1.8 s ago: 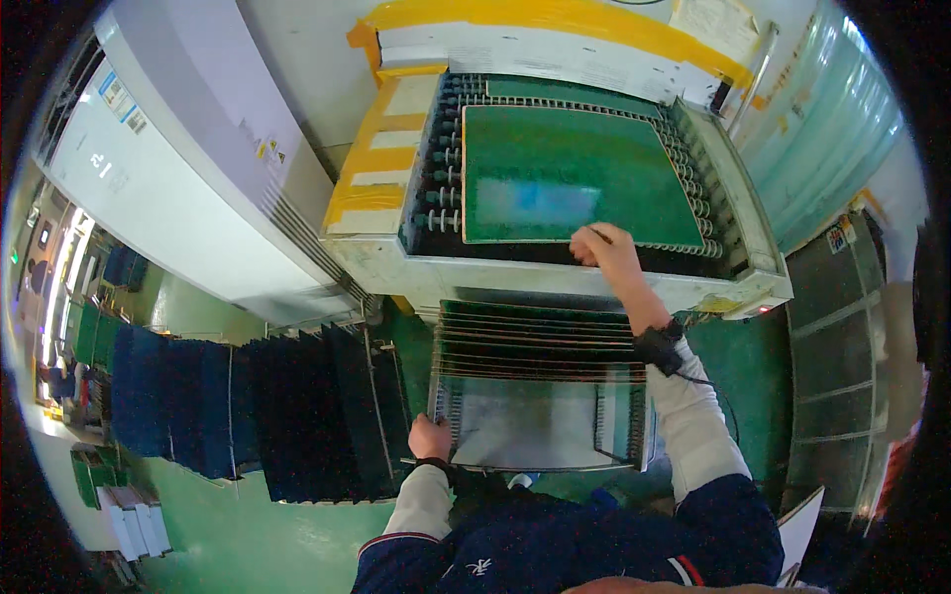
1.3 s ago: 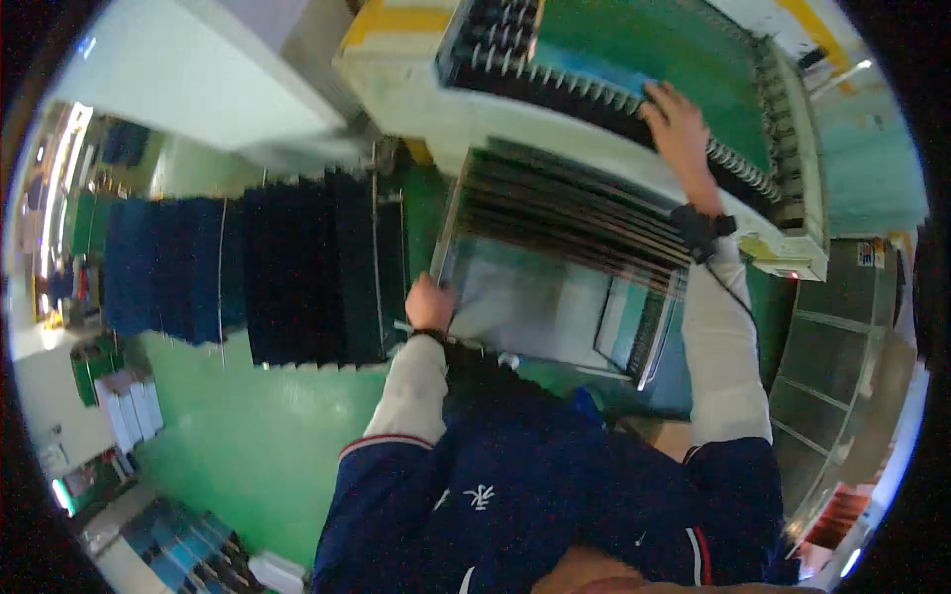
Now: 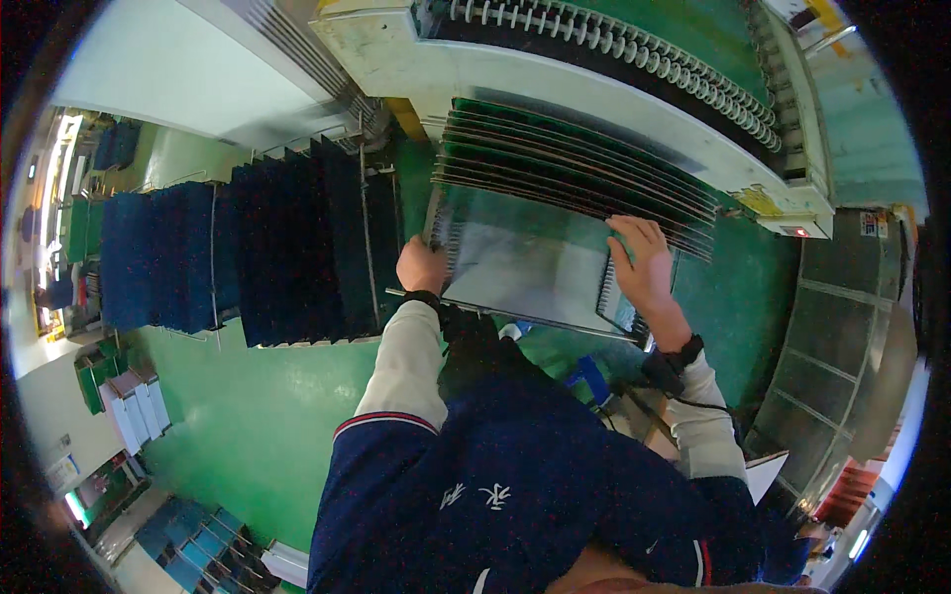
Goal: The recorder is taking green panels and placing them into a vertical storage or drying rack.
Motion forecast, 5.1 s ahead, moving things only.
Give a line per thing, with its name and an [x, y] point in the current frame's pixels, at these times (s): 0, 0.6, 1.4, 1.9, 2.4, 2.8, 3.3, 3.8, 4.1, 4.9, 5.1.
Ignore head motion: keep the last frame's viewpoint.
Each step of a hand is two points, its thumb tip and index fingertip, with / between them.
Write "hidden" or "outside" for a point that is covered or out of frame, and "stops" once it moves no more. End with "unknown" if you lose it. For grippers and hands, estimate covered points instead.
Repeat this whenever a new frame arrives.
right hand: [615, 242]/[614, 223] [605, 259]/[606, 234] [596, 248]/[601, 233] [596, 232]/[606, 231] [593, 226]/[606, 225] stops

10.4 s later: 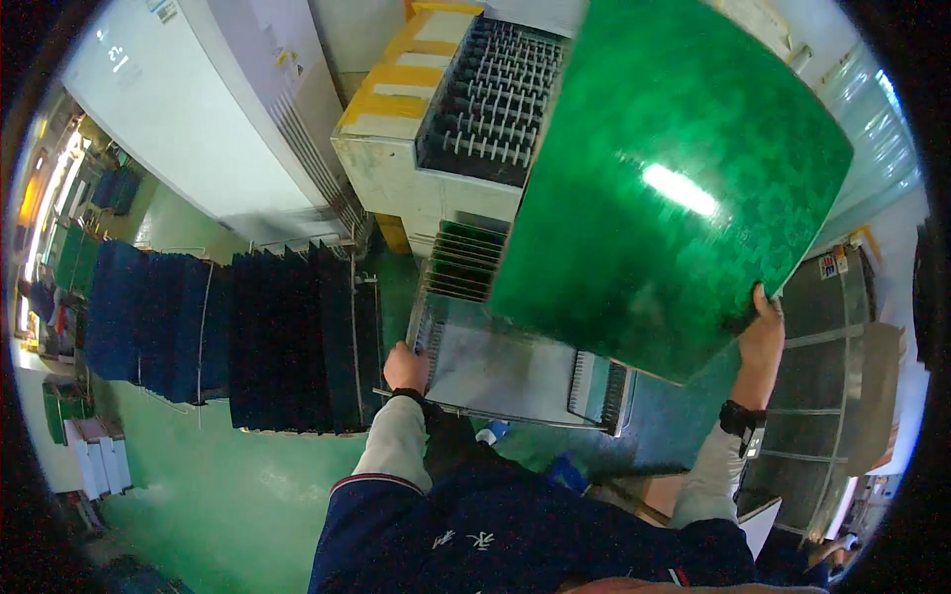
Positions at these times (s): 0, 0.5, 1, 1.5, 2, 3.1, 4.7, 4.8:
green panel: [666, 186] [613, 135] [592, 89] stops
green panel: [464, 301] [464, 301] [464, 301] [464, 301] [464, 301] [464, 301] [518, 309] [518, 309]
right hand: [753, 286]/[746, 270] [661, 205]/[662, 203] [625, 156]/[613, 164] [608, 194]/[596, 204] [560, 344]/[561, 322] [542, 360]/[541, 330] [556, 335]/[562, 333] [556, 335]/[563, 333]

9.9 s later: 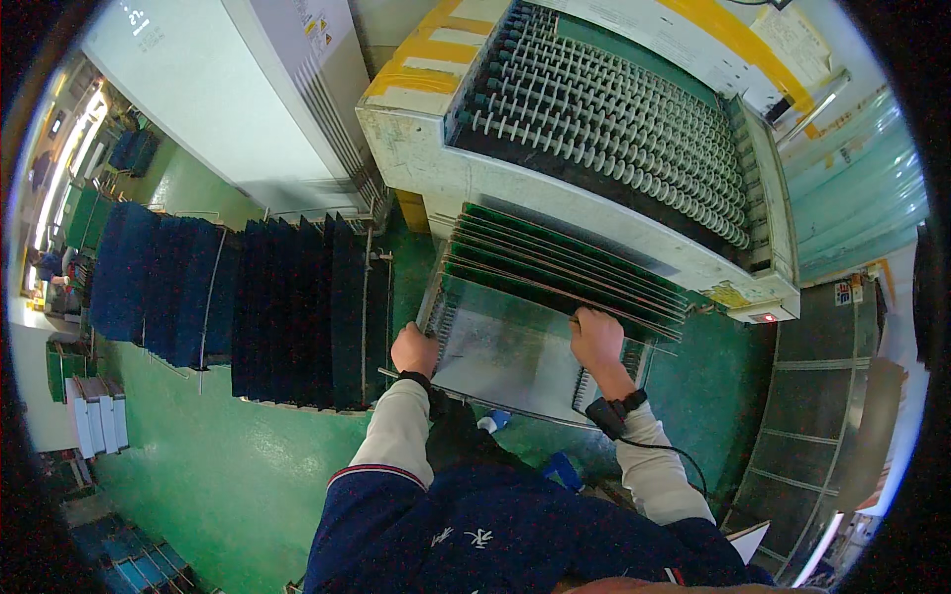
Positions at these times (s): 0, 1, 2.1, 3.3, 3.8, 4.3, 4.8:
green panel: [536, 296] [537, 295] [537, 295] [538, 295] [571, 307] [687, 165] [664, 100]
right hand: [573, 325]/[580, 323] [572, 325]/[580, 322] [572, 324]/[581, 322] [572, 325]/[579, 322] [580, 326]/[588, 326] [754, 257]/[746, 248] [675, 154]/[674, 157]

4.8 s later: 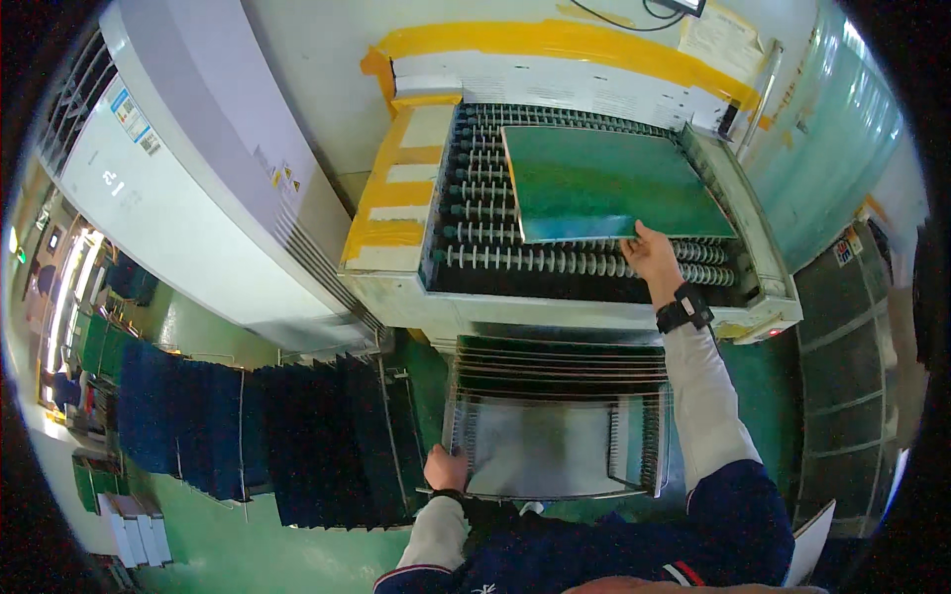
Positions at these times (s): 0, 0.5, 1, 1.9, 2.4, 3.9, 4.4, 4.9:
green panel: [612, 181] [594, 156] [592, 140] stops
green panel: [562, 343] [562, 343] [562, 343] [558, 333] [695, 197] [603, 242] [602, 237] [598, 235]
right hand: [639, 219]/[639, 222] [617, 192]/[610, 196] [598, 366]/[594, 363] [592, 333]/[601, 331] [796, 246]/[789, 236] [623, 308]/[616, 321] [621, 303]/[612, 312] [595, 333]/[590, 344]

